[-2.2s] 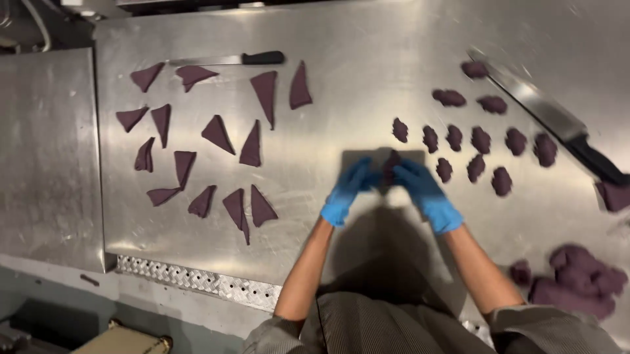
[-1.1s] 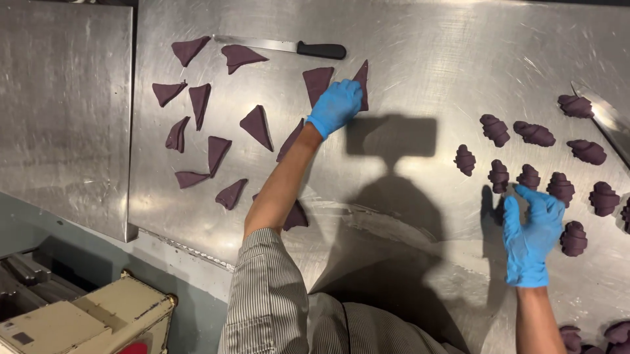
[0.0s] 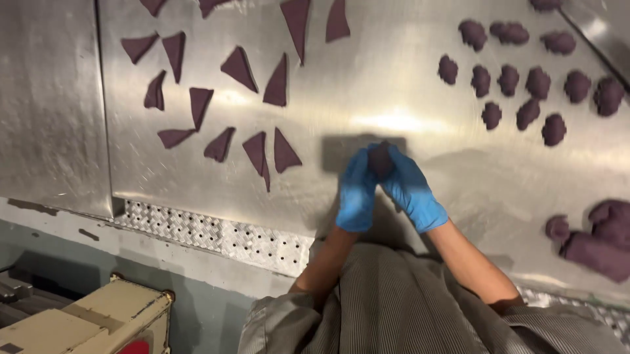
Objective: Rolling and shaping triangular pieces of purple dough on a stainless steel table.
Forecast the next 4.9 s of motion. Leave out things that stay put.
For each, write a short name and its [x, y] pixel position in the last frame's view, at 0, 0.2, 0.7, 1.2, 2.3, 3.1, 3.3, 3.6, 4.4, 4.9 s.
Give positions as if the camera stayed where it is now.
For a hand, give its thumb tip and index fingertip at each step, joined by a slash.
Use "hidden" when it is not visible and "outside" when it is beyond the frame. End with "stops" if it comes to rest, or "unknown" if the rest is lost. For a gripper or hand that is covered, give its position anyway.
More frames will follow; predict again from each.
purple dough piece: [380, 159] [387, 206] [381, 209] [381, 196] [379, 200] [378, 194] stops
left hand: [361, 155]/[370, 147] [373, 213]/[378, 209] [366, 226]/[370, 221] [395, 243]/[388, 211] [376, 239]/[369, 212] [359, 218]/[366, 211] [363, 218]/[366, 212] [370, 216]/[370, 208] [372, 221]/[367, 213] [372, 222]/[372, 213]
right hand: [396, 149]/[377, 149] [390, 195]/[381, 191] [382, 196]/[375, 193] [379, 189]/[373, 186] [391, 152]/[391, 140] [387, 229]/[388, 222] [383, 228]/[384, 220] [383, 224]/[384, 219] [377, 226]/[382, 217] [375, 223]/[379, 215]

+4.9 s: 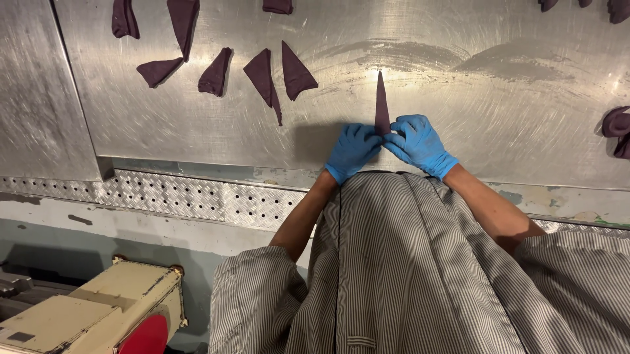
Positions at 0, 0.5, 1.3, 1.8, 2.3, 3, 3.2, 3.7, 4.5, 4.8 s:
purple dough piece: [382, 118] [381, 117] [377, 98] [395, 90] [413, 93] [452, 100] [463, 102] [503, 61] outside outside
left hand: [380, 149]/[379, 139] [380, 139]/[378, 127] [383, 125]/[389, 103] [376, 88]/[390, 78] [394, 103]/[407, 80] [433, 114]/[447, 74] [436, 111]/[451, 72] [467, 84]/[479, 47] outside outside
right hand: [385, 147]/[388, 136] [383, 141]/[385, 127] [383, 125]/[386, 107] [406, 94]/[410, 43] [421, 106]/[420, 50] [455, 111]/[468, 40] [478, 97]/[487, 31] [509, 62]/[514, 2] [463, 2]/outside outside

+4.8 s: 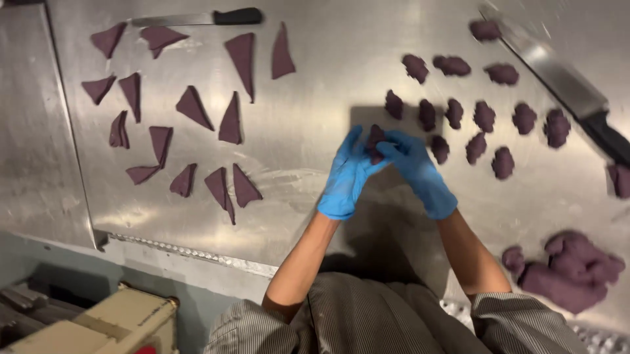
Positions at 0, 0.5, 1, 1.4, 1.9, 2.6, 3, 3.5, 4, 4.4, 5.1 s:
purple dough piece: [375, 144] [361, 60] [341, 103] [341, 103] [341, 103] hidden hidden hidden hidden hidden hidden
purple dough piece: [282, 56] [282, 56] [297, 62] [267, 89] [332, 228] [300, 241] [304, 227] [305, 220] [304, 217] [300, 211] [297, 211]
left hand: [363, 145]/[360, 123] [292, 80]/[280, 87] [305, 79]/[295, 70] [262, 81]/[255, 63] [339, 215]/[336, 188] [309, 262]/[295, 240] [339, 268]/[321, 233] [340, 259]/[323, 226] [343, 257]/[323, 224] [343, 259]/[327, 224] [338, 263]/[326, 227]
right hand: [381, 146]/[374, 137] [361, 73]/[379, 61] [390, 229]/[402, 218] [372, 274]/[377, 264] [353, 215]/[332, 210] [312, 225]/[308, 218] [311, 219]/[308, 212] [311, 211]/[309, 203] [311, 209]/[307, 202] [303, 190]/[300, 186] [304, 147]/[302, 145]

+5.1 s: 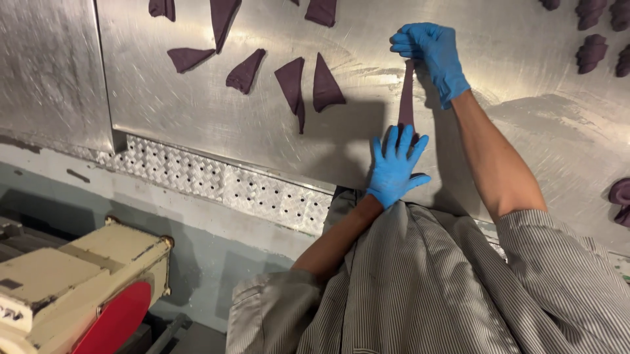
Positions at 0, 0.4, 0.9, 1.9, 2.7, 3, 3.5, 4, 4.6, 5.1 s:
purple dough piece: [407, 106] [398, 124] [395, 123] [393, 124] [394, 115] [394, 114] [394, 112] [393, 113] [393, 110] [394, 106]
left hand: [428, 176]/[420, 135] [385, 158]/[382, 138] [376, 149]/[382, 143] [385, 156]/[383, 146] [390, 142]/[384, 134] [388, 143]/[387, 135] [387, 138]/[390, 128] [388, 136]/[389, 124] [392, 128]/[394, 118] [395, 122]/[396, 101]
right hand: [412, 29]/[404, 30] [402, 161]/[412, 137] [409, 153]/[409, 146] [401, 157]/[405, 145] [396, 147]/[401, 138] [397, 145]/[401, 134] [396, 144]/[399, 131] [395, 140]/[399, 129] [395, 132]/[400, 116] [396, 121]/[401, 105]

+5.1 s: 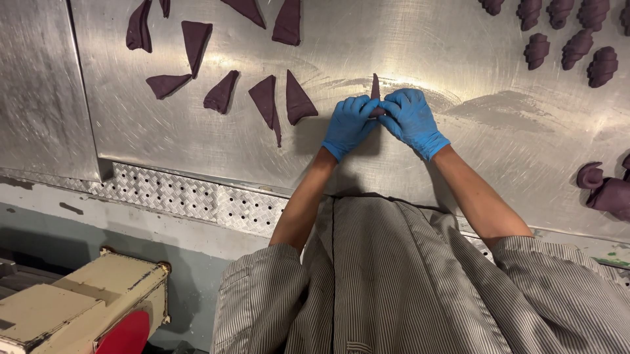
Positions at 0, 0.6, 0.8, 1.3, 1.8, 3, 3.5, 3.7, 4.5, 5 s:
purple dough piece: [376, 106] [377, 87] [379, 87] [412, 93] [421, 87] [431, 45] [436, 0] outside outside outside
left hand: [379, 121]/[377, 101] [370, 93]/[368, 76] [382, 110]/[375, 84] [403, 106]/[416, 79] [411, 101]/[427, 70] [441, 68]/[453, 48] [328, 64]/[326, 79] [290, 10]/[281, 1] outside outside
right hand: [380, 120]/[382, 104] [385, 98]/[397, 61] [393, 94]/[394, 54] [432, 102]/[436, 54] [440, 99]/[446, 43] [441, 47]/[432, 34] outside/[441, 9] outside [427, 30]/[434, 21] [423, 19]/[432, 11]

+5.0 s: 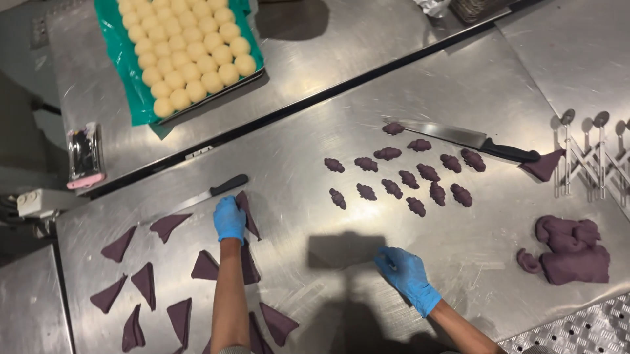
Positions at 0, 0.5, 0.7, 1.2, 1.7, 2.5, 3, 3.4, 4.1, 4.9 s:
purple dough triangle: [246, 210] [251, 223] [254, 240] [371, 331] outside [396, 337] [385, 328] [361, 349] [382, 350] [370, 334]
purple dough triangle: hidden hidden hidden hidden hidden hidden [435, 318] [588, 256] [505, 249] hidden
left hand: [237, 206]/[236, 204] [245, 223]/[238, 217] [250, 246]/[245, 240] outside/[362, 332] outside [388, 337]/[384, 316] [364, 333]/[378, 328] outside/[351, 335] outside/[379, 344] outside/[384, 353]
right hand: [377, 261]/[381, 251] [365, 265]/[367, 257] [336, 279]/[334, 265] [381, 328]/[372, 317] outside [403, 337]/[400, 327] [451, 303]/[437, 295] [603, 252]/[605, 261] [397, 323]/[376, 337] [367, 321]/[359, 316]

